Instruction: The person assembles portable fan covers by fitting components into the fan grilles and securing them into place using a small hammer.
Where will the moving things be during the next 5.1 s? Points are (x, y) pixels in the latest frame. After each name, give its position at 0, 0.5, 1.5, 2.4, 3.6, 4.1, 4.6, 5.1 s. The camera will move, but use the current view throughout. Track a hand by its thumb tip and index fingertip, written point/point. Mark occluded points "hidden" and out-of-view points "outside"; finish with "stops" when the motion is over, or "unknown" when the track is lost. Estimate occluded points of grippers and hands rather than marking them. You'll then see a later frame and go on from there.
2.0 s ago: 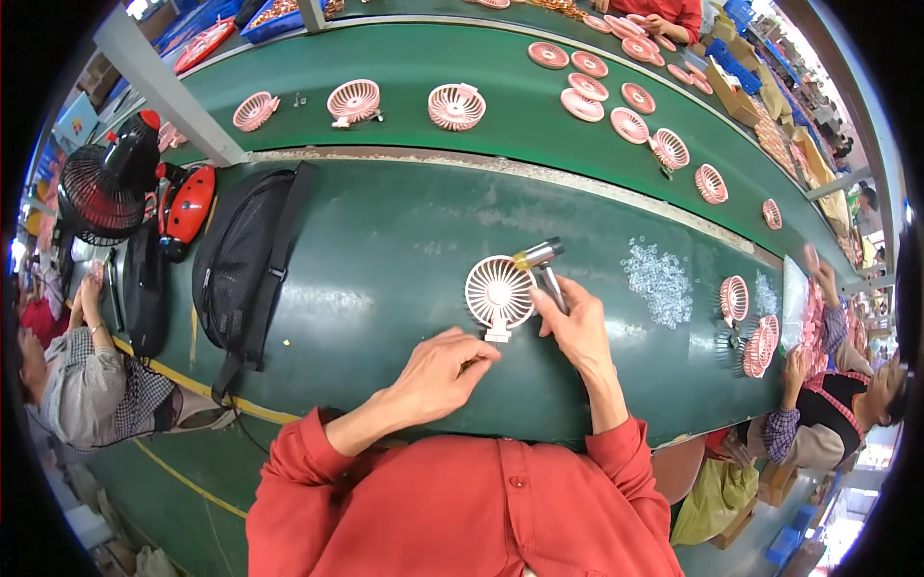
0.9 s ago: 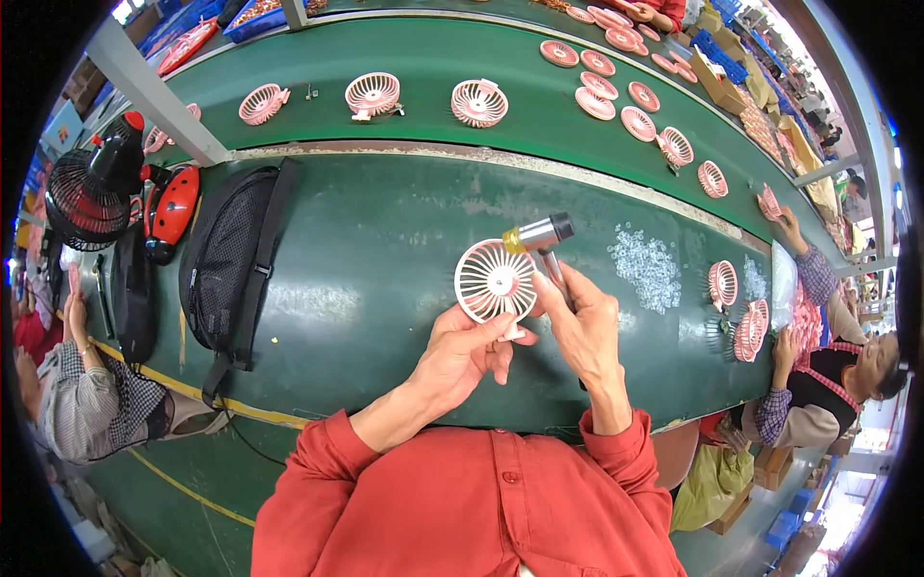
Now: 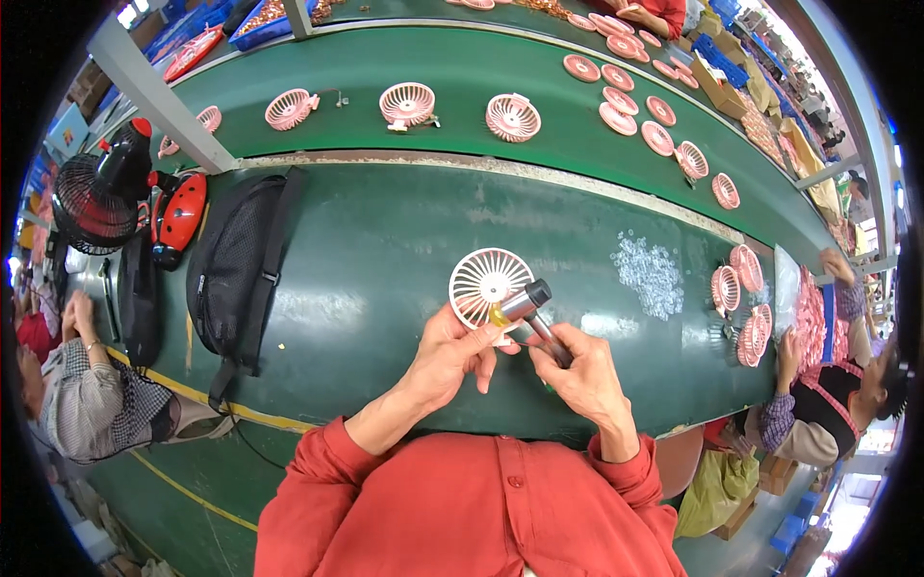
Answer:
small hammer with yellow tip: (534, 317) (496, 330) (521, 260) (562, 310) (597, 261) stops
pink fan grille with wired circuit board: (491, 288) (503, 291) (473, 317) (474, 317) (458, 332) stops
pink fan grille with wired circuit board: (290, 108) (290, 108) (385, 185) (347, 270) (347, 270) (355, 253) (291, 254) (269, 262)
left hand: (496, 321)/(505, 305) (491, 302)/(504, 322) (352, 199)/(361, 186) (468, 355)/(490, 338) (458, 359)/(466, 338) (383, 276)/(381, 236) (325, 263)/(319, 236) (473, 361)/(461, 297)
right hand: (534, 354)/(540, 342) (513, 345)/(508, 322) (515, 297)/(521, 306) (554, 342)/(560, 319) (589, 290)/(590, 294) (584, 288)/(587, 292) (591, 287)/(589, 292) (580, 284)/(574, 285)

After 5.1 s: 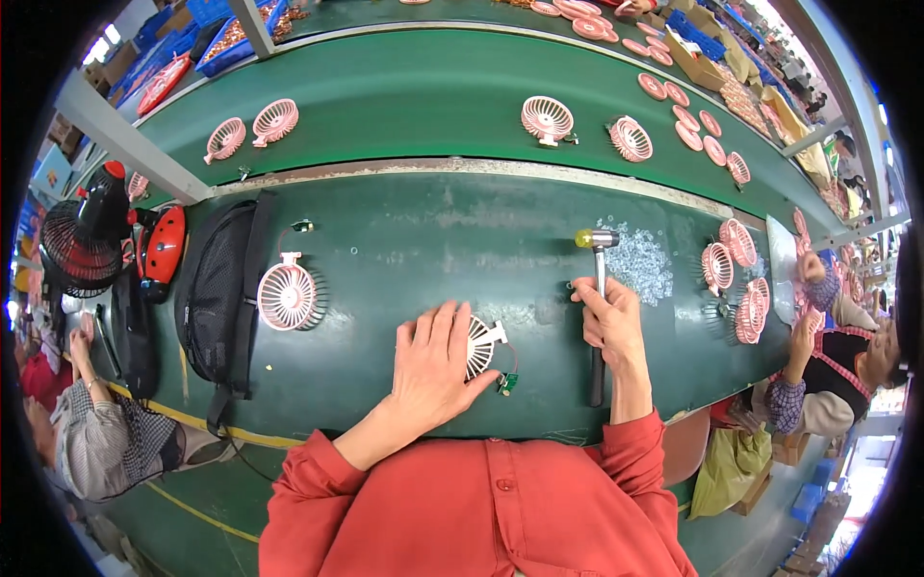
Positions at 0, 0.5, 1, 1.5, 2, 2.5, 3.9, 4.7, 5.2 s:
small hammer with yellow tip: (599, 261) (540, 287) (546, 292) (535, 295) (588, 260) (540, 291) (482, 301) (496, 317) (468, 347)
pink fan grille with wired circuit board: (471, 348) (477, 356) (470, 354) (450, 353) (447, 240) (592, 69) stops
pink fan grille with wired circuit board: (276, 120) (276, 120) (276, 120) (276, 120) (276, 120) (276, 120) (339, 276) (337, 283) (339, 286)
left hand: (487, 372)/(469, 311) (489, 382)/(476, 314) (489, 377)/(468, 306) (480, 374)/(459, 303) (483, 256)/(463, 223) (330, 157)/(324, 150) (407, 308)/(424, 310) (409, 312)/(427, 320) (410, 318)/(432, 312)
right hand: (583, 286)/(578, 288) (527, 313)/(515, 326) (518, 332)/(504, 329) (501, 341)/(496, 324) (552, 291)/(553, 284) (516, 320)/(513, 315) (455, 337)/(459, 334) (472, 354)/(466, 350) (459, 376)/(453, 358)

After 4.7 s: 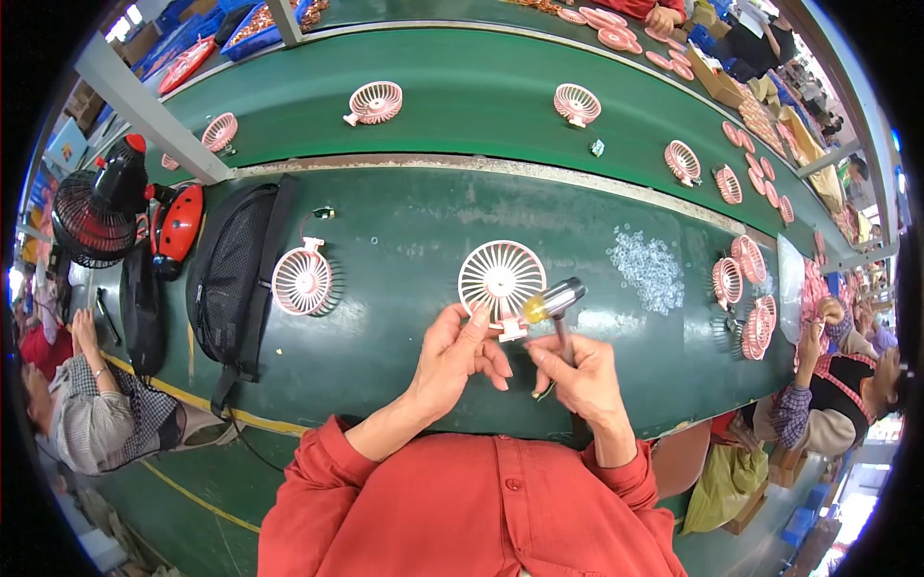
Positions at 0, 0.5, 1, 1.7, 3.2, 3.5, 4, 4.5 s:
small hammer with yellow tip: (559, 317) (530, 345) (498, 356) (483, 373) (485, 354) (491, 358) (482, 358) (570, 299)
pink fan grille with wired circuit board: (501, 281) (508, 284) (500, 282) (511, 316) (501, 298) (512, 311) (511, 315) (509, 345)
left hand: (481, 309)/(491, 317) (483, 315)/(499, 310) (498, 337)/(476, 300) (487, 363)/(455, 292) (486, 349)/(458, 298) (490, 351)/(461, 303) (485, 359)/(477, 314) (489, 373)/(478, 328)
right hand: (535, 352)/(527, 348) (522, 373)/(514, 355) (509, 380)/(505, 345) (498, 372)/(493, 345) (510, 373)/(504, 342) (513, 378)/(506, 358) (507, 378)/(497, 351) (530, 337)/(529, 339)

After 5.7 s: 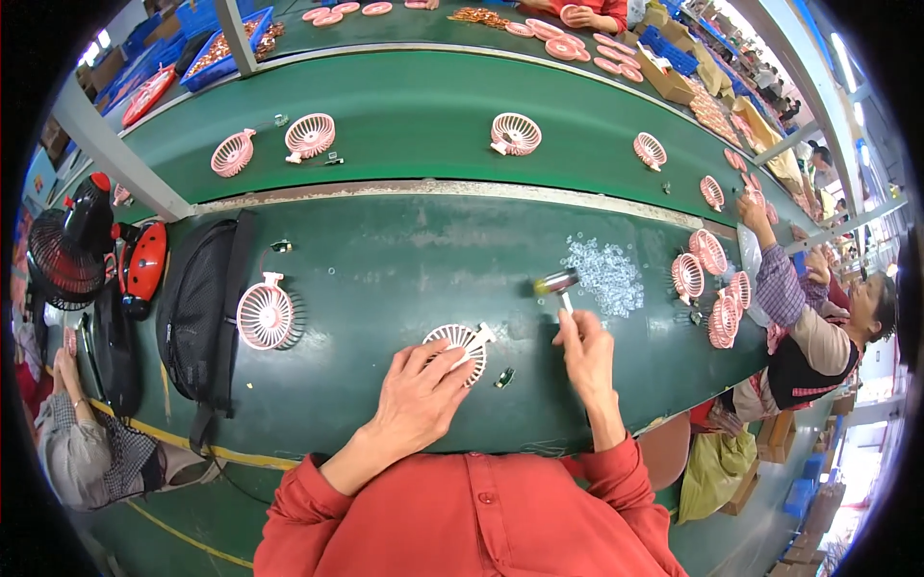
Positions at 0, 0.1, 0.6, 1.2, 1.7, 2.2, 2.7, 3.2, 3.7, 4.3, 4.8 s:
small hammer with yellow tip: (563, 296) (586, 281) (544, 286) (533, 303) (533, 314) (563, 302) (560, 313) (480, 345) (514, 320) (536, 288) (514, 267)
pink fan grille with wired circuit board: (455, 353) (455, 356) (447, 369) (467, 371) (465, 377) (480, 374) (606, 138) stops
pink fan grille with wired circuit board: (232, 154) (232, 154) (232, 154) (232, 154) (232, 154) (232, 154) (232, 154) (303, 147) (442, 306) (467, 330) (459, 326)
left hand: (463, 387)/(471, 365) (460, 390)/(468, 369) (463, 390)/(446, 346) (479, 400)/(465, 333) (480, 402)/(464, 333) (481, 384)/(459, 326) (421, 192)/(413, 153) (323, 173)/(317, 167) (471, 314)/(469, 303) (442, 336)/(441, 321) (471, 343)/(483, 350)
right hand: (561, 319)/(562, 322) (570, 303)/(574, 308) (540, 310)/(549, 312) (520, 331)/(505, 338) (518, 346)/(499, 347) (525, 336)/(518, 331) (530, 339)/(526, 332) (472, 374)/(467, 371) (490, 345)/(493, 318) (529, 310)/(522, 333) (514, 287)/(506, 314)

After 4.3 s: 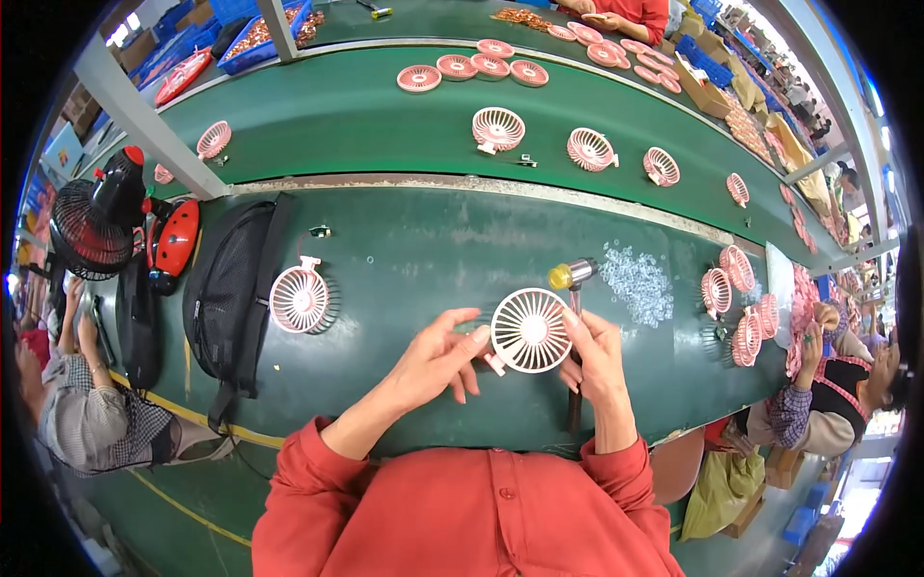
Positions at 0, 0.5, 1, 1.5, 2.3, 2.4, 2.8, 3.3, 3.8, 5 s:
small hammer with yellow tip: (575, 291) (555, 269) (548, 307) (527, 329) (485, 360) (481, 363) (561, 315) (528, 309) (581, 323) (618, 286)
pink fan grille with wired circuit board: (531, 330) (525, 326) (486, 296) (481, 297) (491, 323) (492, 326) (492, 355) (483, 361) (472, 352) (473, 365)
left hand: (482, 332)/(478, 317) (511, 341)/(519, 348) (495, 331)/(507, 333) (483, 327)/(499, 323) (485, 338)/(494, 352) (482, 340)/(493, 355) (483, 379)/(487, 374) (497, 396)/(501, 373) (492, 391)/(498, 370) (488, 391)/(484, 355)
right hand: (566, 313)/(558, 334) (555, 289)/(544, 315) (531, 322)/(525, 336) (517, 369)/(518, 347) (503, 380)/(499, 357) (503, 380)/(499, 358) (527, 349)/(526, 348) (518, 332)/(528, 348) (578, 353)/(578, 332) (613, 311)/(620, 316)

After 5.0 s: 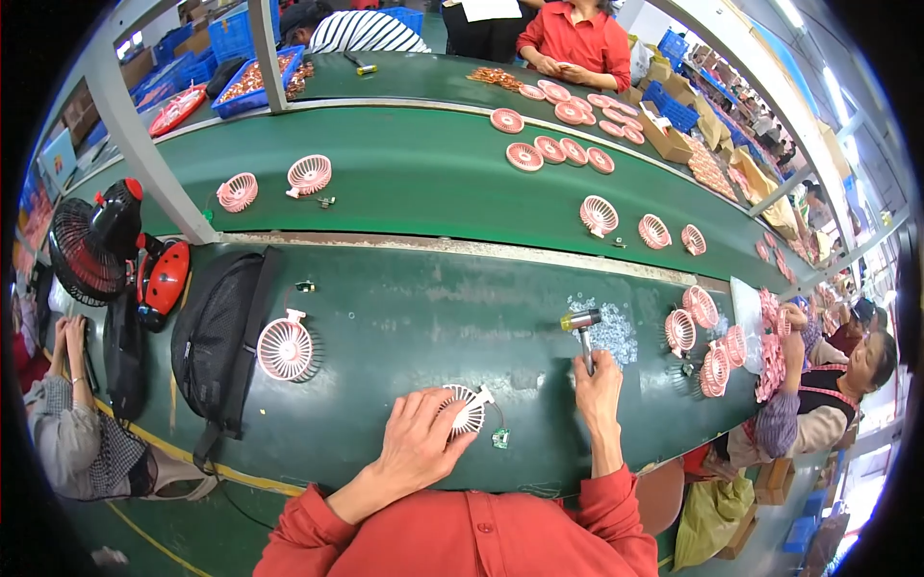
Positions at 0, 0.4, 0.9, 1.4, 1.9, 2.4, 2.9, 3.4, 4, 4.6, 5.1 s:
small hammer with yellow tip: (585, 336) (576, 355) (530, 360) (542, 363) (527, 378) (531, 384) (555, 379) (595, 381) (595, 396) (528, 368) (549, 360)
pink fan grille with wired circuit board: (458, 411) (465, 419) (481, 423) (487, 424) (481, 423) (477, 415) (494, 434) (473, 235) (499, 195) stops
pink fan grille with wired circuit board: (238, 192) (238, 192) (238, 192) (238, 192) (238, 192) (238, 192) (238, 192) (238, 192) (329, 193) (464, 394) (516, 424)
left hand: (468, 436)/(463, 404) (475, 439)/(459, 386) (485, 451)/(481, 392) (490, 449)/(482, 388) (489, 444)/(477, 386) (487, 435)/(466, 379) (488, 420)/(481, 392) (464, 265)/(455, 233) (342, 216)/(335, 206) (506, 415)/(500, 404) (458, 401)/(456, 388)
right hand: (581, 359)/(588, 363) (560, 376)/(553, 378) (520, 383)/(512, 396) (523, 391)/(512, 397) (505, 407)/(510, 397) (508, 410)/(508, 409) (530, 402)/(525, 403) (567, 389)/(565, 384) (561, 390)/(547, 399) (514, 386)/(503, 388) (538, 375)/(531, 399)

